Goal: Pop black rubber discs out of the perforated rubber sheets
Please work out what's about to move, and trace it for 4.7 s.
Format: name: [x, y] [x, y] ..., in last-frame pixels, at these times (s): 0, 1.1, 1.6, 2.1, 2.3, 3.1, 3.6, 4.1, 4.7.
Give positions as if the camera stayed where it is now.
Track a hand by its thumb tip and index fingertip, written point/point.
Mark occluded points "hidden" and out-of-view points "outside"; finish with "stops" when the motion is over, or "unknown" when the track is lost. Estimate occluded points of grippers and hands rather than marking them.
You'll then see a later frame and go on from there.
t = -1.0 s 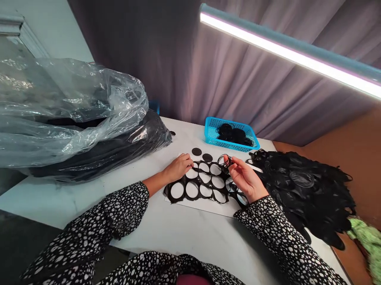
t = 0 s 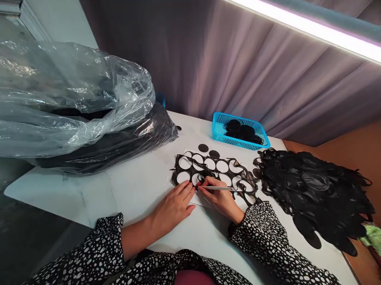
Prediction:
white pen-like pick tool: [217, 188] [211, 169] [200, 184] [198, 192] [199, 195] [217, 173] [286, 190] [304, 193] [291, 187]
bunch of black rubber rings: [203, 176] [197, 171] [184, 180] [184, 180] [184, 181] [212, 153] [254, 184] [262, 181] [257, 179]
left hand: [195, 204]/[196, 190] [184, 206]/[189, 193] [182, 206]/[186, 196] [181, 206]/[185, 197] [180, 206]/[185, 197] [178, 202]/[185, 193] [231, 195]/[238, 177] [257, 184]/[263, 174] [263, 182]/[268, 167]
right hand: [199, 187]/[205, 192] [197, 173]/[205, 176] [185, 186]/[192, 189] [186, 189]/[190, 193] [186, 190]/[190, 196] [212, 161]/[211, 165] [257, 188]/[268, 196] [269, 184]/[276, 191] [268, 184]/[269, 189]

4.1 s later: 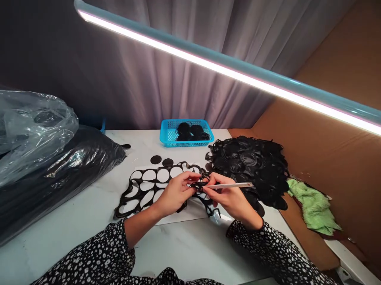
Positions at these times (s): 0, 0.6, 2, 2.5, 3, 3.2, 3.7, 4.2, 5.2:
white pen-like pick tool: [229, 186] [216, 185] [222, 179] [224, 187] [214, 202] [230, 182] [230, 179] [199, 199] hidden
bunch of black rubber rings: [200, 186] [192, 188] [195, 188] [197, 186] [184, 184] [182, 148] [168, 130] [172, 130] [165, 138]
left hand: [198, 190]/[202, 177] [194, 189]/[203, 170] [197, 207]/[203, 170] [197, 185]/[194, 160] [193, 175]/[194, 175] [179, 144]/[183, 147] [174, 128]/[173, 125] [176, 125]/[174, 120] outside
right hand: [202, 188]/[212, 192] [196, 191]/[204, 193] [214, 180]/[208, 182] [213, 198]/[212, 200] [194, 211]/[198, 212] [209, 182]/[212, 189] [208, 177]/[212, 184] [194, 187]/[191, 180] unknown

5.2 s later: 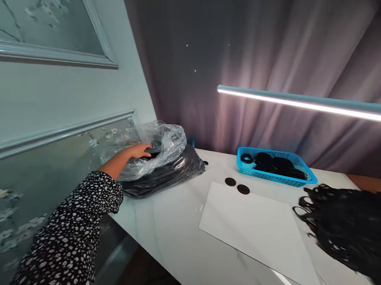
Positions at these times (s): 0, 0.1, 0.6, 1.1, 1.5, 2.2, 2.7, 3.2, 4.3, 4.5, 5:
white pen-like pick tool: hidden hidden hidden [330, 242] [260, 209] [319, 212] [347, 224] outside [331, 265] outside [351, 268]
black rubber sheet with rows of discs: hidden hidden hidden [135, 111] [232, 213] [254, 214] [262, 212] [281, 208] [248, 181] [256, 210] [257, 208]
crumpled bundle of black rubber sheets: hidden hidden hidden [122, 71] [213, 197] [191, 156] [178, 149] stops
floppy stack of black rubber sheets: hidden hidden hidden [130, 93] [203, 203] [200, 196] [203, 201] [187, 167] [188, 182] [188, 185] [184, 196]

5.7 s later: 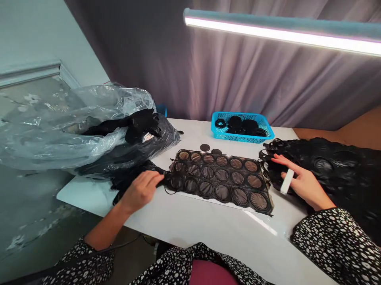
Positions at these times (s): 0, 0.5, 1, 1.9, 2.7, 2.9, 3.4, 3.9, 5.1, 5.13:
white pen-like pick tool: [288, 180] [299, 194] [284, 191] [281, 183] [272, 197] [266, 202] [260, 191] [252, 163] [296, 194] [294, 194]
black rubber sheet with rows of discs: [219, 180] [219, 180] [219, 180] [219, 180] [219, 180] [219, 180] [219, 180] [219, 180] [213, 171] [213, 172]
floppy stack of black rubber sheets: [133, 179] [135, 183] [137, 180] [149, 174] stops
single thin black rubber ring: [171, 184] [170, 184] [165, 190] [234, 168] [236, 171] [235, 172] [231, 167] hidden hidden hidden
left hand: [153, 181]/[163, 178] [167, 192]/[168, 193] [156, 202]/[156, 199] [232, 158]/[226, 162] [231, 159]/[237, 163] [234, 166]/[235, 165] [239, 169]/[239, 155] [223, 174]/[229, 157] [249, 217]/[261, 201] [248, 217]/[261, 202]
right hand: [280, 173]/[271, 160] [285, 175]/[278, 166] [274, 174]/[266, 168] [253, 165]/[235, 165] [245, 174]/[240, 168] [247, 175]/[241, 173] [250, 173]/[242, 164] [240, 152]/[253, 155] [266, 188]/[268, 191] [266, 189]/[268, 193]

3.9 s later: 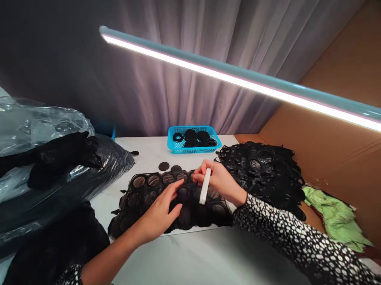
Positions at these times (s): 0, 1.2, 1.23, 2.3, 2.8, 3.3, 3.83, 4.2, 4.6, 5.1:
white pen-like pick tool: [205, 185] [247, 204] [246, 205] [239, 211] [249, 186] [230, 186] [226, 200] [224, 173] [223, 170] [216, 182]
left hand: [182, 203]/[186, 181] [216, 243]/[224, 220] [216, 244]/[224, 221] [213, 247]/[224, 225] [214, 245]/[223, 221] [213, 225]/[214, 201] [212, 225]/[214, 202] [213, 208]/[210, 187] stops
right hand: [193, 176]/[205, 175] [224, 205]/[227, 207] [224, 207]/[227, 209] [222, 216]/[228, 224] [236, 180]/[235, 185] [217, 193]/[223, 197] [222, 187]/[219, 189] [216, 172]/[215, 175] [211, 177]/[213, 179] [208, 180]/[209, 183]

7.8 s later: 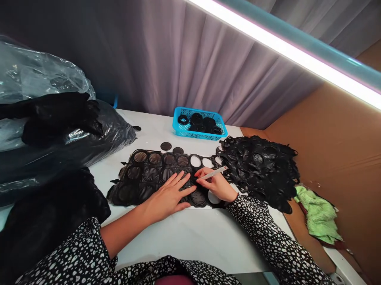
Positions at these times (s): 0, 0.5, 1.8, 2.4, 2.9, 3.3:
white pen-like pick tool: [212, 174] [206, 193] [212, 220] [199, 195] [197, 194] [188, 224]
left hand: [189, 205]/[197, 188] [189, 205]/[196, 187] [186, 222]/[198, 208] [171, 228]/[179, 206] [170, 228]/[179, 208] [168, 226]/[177, 208]
right hand: [197, 179]/[203, 183] [200, 179]/[196, 181] [199, 204]/[195, 206] [186, 192]/[183, 195] [181, 202]/[186, 207] [183, 204]/[178, 207]

